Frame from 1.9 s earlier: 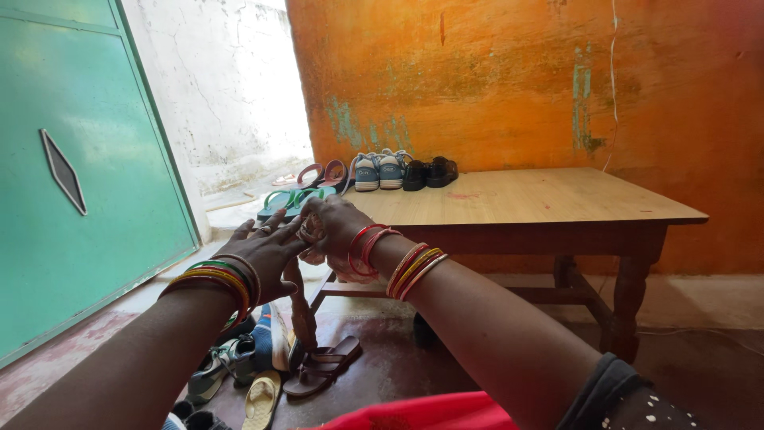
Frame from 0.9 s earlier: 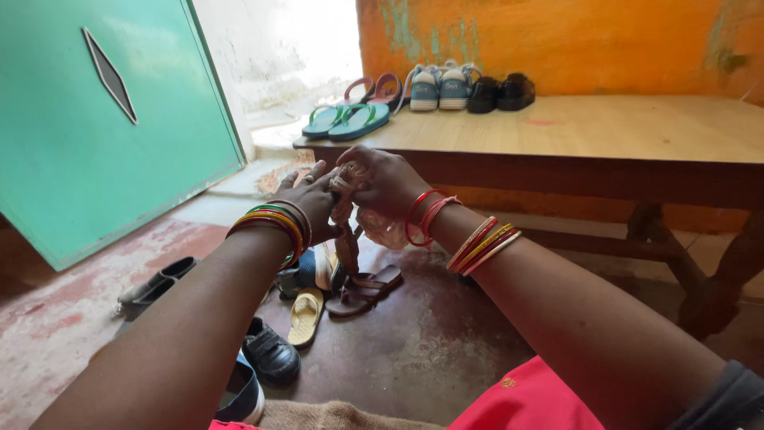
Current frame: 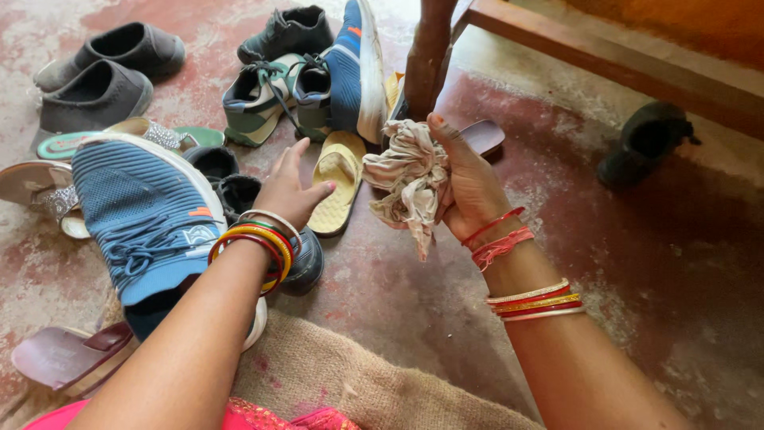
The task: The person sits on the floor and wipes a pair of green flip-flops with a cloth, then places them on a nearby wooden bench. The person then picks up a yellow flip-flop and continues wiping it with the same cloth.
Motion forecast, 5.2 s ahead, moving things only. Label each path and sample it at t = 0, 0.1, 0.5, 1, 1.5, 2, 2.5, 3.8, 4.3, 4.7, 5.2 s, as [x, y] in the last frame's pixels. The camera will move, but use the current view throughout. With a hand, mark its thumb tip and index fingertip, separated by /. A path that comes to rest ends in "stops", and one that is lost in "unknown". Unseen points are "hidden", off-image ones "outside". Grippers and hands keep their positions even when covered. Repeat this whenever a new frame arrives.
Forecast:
crumpled beige cloth: [408, 179] [401, 184] [421, 242] [448, 228] [434, 253] [429, 258] [454, 248] [457, 266] [456, 276] [444, 286] [431, 227]
yellow flip-flop: [337, 182] [337, 182] [385, 274] [375, 274] [387, 272] [395, 240] [423, 222] [421, 251] [403, 265] stops
yellow flip-flop: [394, 96] [394, 96] [394, 96] [394, 96] [394, 96] [394, 96] [394, 96] [410, 193] [428, 168] [391, 222] [399, 223]
blue knit sneaker with white sole: [356, 72] [356, 72] [356, 72] [356, 72] [356, 72] [356, 72] [342, 158] [347, 174] stops
left hand: [331, 187]/[303, 138] [351, 194]/[320, 139] [371, 260]/[370, 255] [350, 261]/[345, 242] [379, 295]/[375, 266] [402, 268]/[408, 234] [361, 194]/[356, 170] [357, 251]/[348, 234] [391, 284]/[403, 252] [411, 264]/[401, 234] [410, 268]/[409, 243]
right hand: [437, 122]/[404, 133] [425, 125]/[402, 133] [424, 198]/[415, 198] [462, 191]/[445, 195] [428, 213]/[421, 225] [417, 257]/[412, 233] [450, 234]/[450, 215] [445, 249]/[440, 233] [439, 241]/[428, 232] [434, 269]/[417, 261] [419, 217]/[424, 198]

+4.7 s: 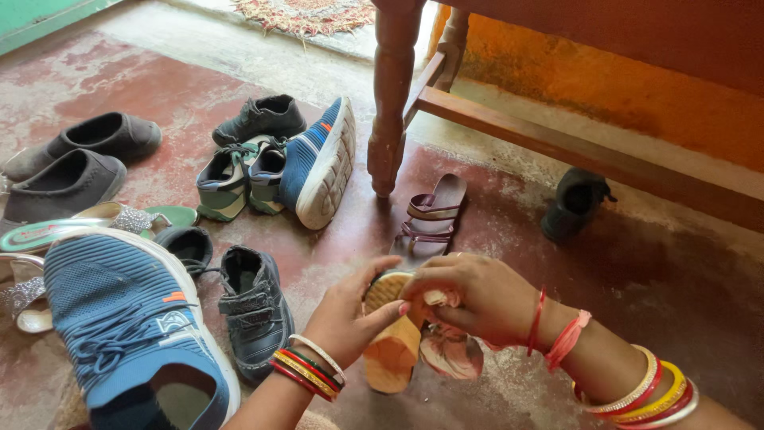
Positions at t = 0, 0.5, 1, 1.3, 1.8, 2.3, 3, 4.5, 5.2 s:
crumpled beige cloth: [446, 334] [436, 267] [475, 241] [415, 287] [464, 233] [392, 294] [415, 303] [418, 290] [431, 290]
yellow flip-flop: [393, 346] [414, 324] [412, 311] [407, 328] [406, 310] [407, 335] [390, 320] [399, 327] [400, 325]
left hand: [404, 302]/[390, 257] [402, 304]/[400, 269] [406, 314]/[419, 273] [402, 316]/[402, 300] [401, 314]/[413, 288] [403, 319]/[406, 302] [382, 326]/[396, 296] [393, 331]/[396, 306] [391, 325]/[404, 299]
right hand: [433, 310]/[411, 297] [420, 254]/[427, 222] [451, 236]/[449, 216] [397, 303]/[398, 272] [441, 224]/[442, 202] [406, 305]/[388, 266] [414, 307]/[404, 290] [408, 306]/[398, 268] [432, 300]/[421, 267]

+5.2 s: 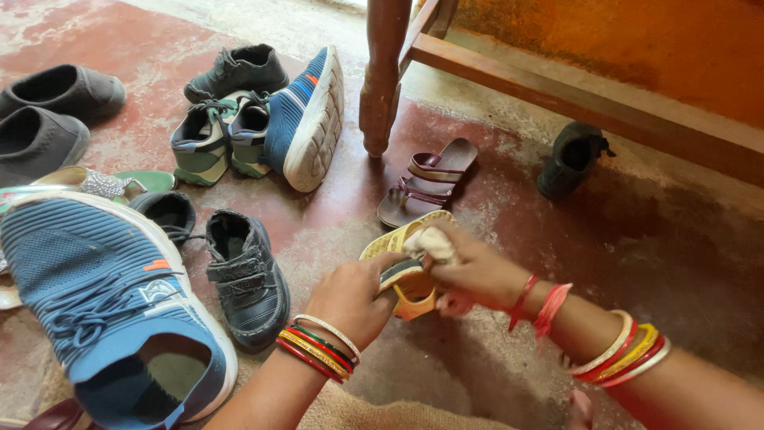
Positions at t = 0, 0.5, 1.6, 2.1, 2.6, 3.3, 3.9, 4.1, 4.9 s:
crumpled beige cloth: [433, 251] [419, 259] [474, 263] [471, 274] [461, 270] [461, 267] [461, 262] [482, 226] [497, 255]
yellow flip-flop: [407, 287] [399, 284] [427, 284] [428, 291] [425, 289] [424, 288] [425, 284] [431, 286] [432, 278]
left hand: [394, 288]/[405, 261] [386, 288]/[395, 260] [405, 300]/[422, 257] [405, 300]/[425, 261] [402, 301]/[423, 267] [402, 298]/[421, 269] [417, 296]/[423, 264] [419, 300]/[425, 266] [420, 291]/[422, 261]
right hand: [435, 260]/[422, 227] [415, 269]/[405, 253] [459, 266]/[447, 244] [455, 270]/[448, 252] [454, 276]/[441, 256] [452, 276]/[437, 245] [459, 267]/[450, 238] [476, 232]/[472, 202] [496, 250]/[496, 224]

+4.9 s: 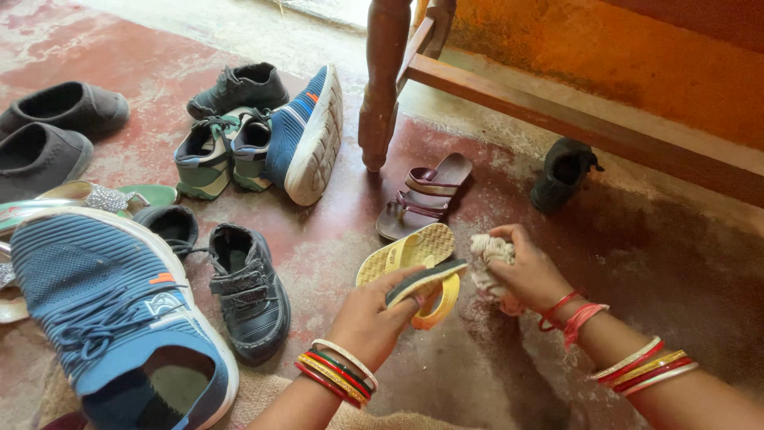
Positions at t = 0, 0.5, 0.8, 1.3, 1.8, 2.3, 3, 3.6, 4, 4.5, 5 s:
crumpled beige cloth: [492, 265] [426, 293] [470, 281] [433, 294] [412, 324] [461, 263] [490, 262] [441, 277] [484, 273] [455, 256] [454, 269]
yellow flip-flop: [429, 288] [406, 314] [431, 303] [406, 306] [413, 301] [420, 295] [439, 283] [408, 316] [425, 310] [421, 319] [426, 306]
left hand: [417, 301]/[420, 271] [418, 310]/[417, 295] [423, 310]/[427, 278] [416, 306]/[423, 267] [414, 295]/[421, 251] [414, 310]/[424, 282] [435, 293]/[438, 257] [424, 313]/[416, 258] [438, 321]/[436, 262] [440, 307]/[434, 266] [437, 328]/[428, 253]
right hand: [491, 261]/[491, 234] [427, 307]/[416, 274] [462, 280]/[455, 264] [436, 295]/[423, 271] [422, 321]/[406, 295] [458, 261]/[449, 237] [481, 239]/[475, 228] [435, 288]/[438, 249] [470, 234]/[456, 236] [441, 257]/[444, 234] [438, 268]/[436, 248]

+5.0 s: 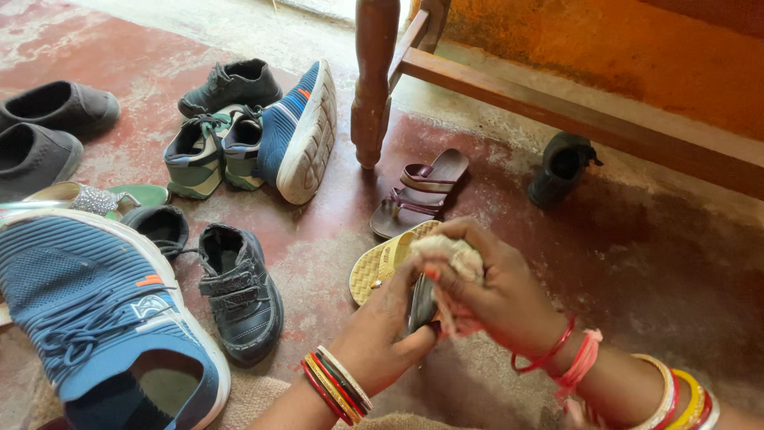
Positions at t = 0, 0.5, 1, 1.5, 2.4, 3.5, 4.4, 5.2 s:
crumpled beige cloth: [449, 269] [462, 296] [428, 286] [457, 258] [460, 278] [466, 288] [487, 270] [438, 270]
yellow flip-flop: [421, 306] [437, 313] [416, 319] [422, 304] [421, 299] [416, 294] [417, 261] [408, 292]
left hand: [432, 329]/[423, 252] [441, 330]/[429, 275] [422, 309]/[417, 290] [434, 308]/[433, 284] [422, 305]/[428, 283] [416, 300]/[414, 278] [405, 264]/[413, 238] [415, 309]/[425, 274]
right hand: [432, 268]/[431, 247] [436, 267]/[433, 264] [441, 285]/[437, 253] [456, 264]/[451, 234] [452, 286]/[448, 262] [458, 302]/[456, 276] [478, 253]/[474, 250] [427, 288]/[423, 252]

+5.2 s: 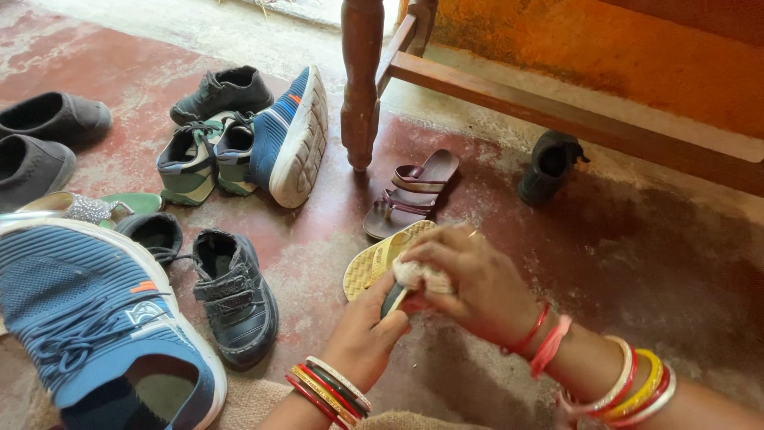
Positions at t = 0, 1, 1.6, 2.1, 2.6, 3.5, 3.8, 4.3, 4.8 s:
crumpled beige cloth: [421, 276] [474, 258] [459, 243] [465, 278] [450, 284] [460, 287] [463, 270] [398, 303] [466, 260]
yellow flip-flop: [395, 299] [422, 284] [407, 288] [424, 302] [420, 312] [420, 307] [400, 306] [402, 344] [405, 308]
left hand: [402, 314]/[412, 280] [403, 327]/[420, 256] [414, 313]/[407, 257] [433, 332]/[426, 262] [433, 347]/[418, 269] [425, 332]/[420, 265] [415, 315]/[414, 250] [415, 323]/[412, 275] [415, 313]/[423, 274]
right hand: [411, 293]/[406, 258] [463, 234]/[456, 225] [445, 233]/[438, 219] [441, 234]/[428, 245] [428, 248]/[419, 255] [440, 244]/[424, 265] [460, 222]/[447, 230] [387, 322]/[382, 289] [457, 230]/[461, 224]

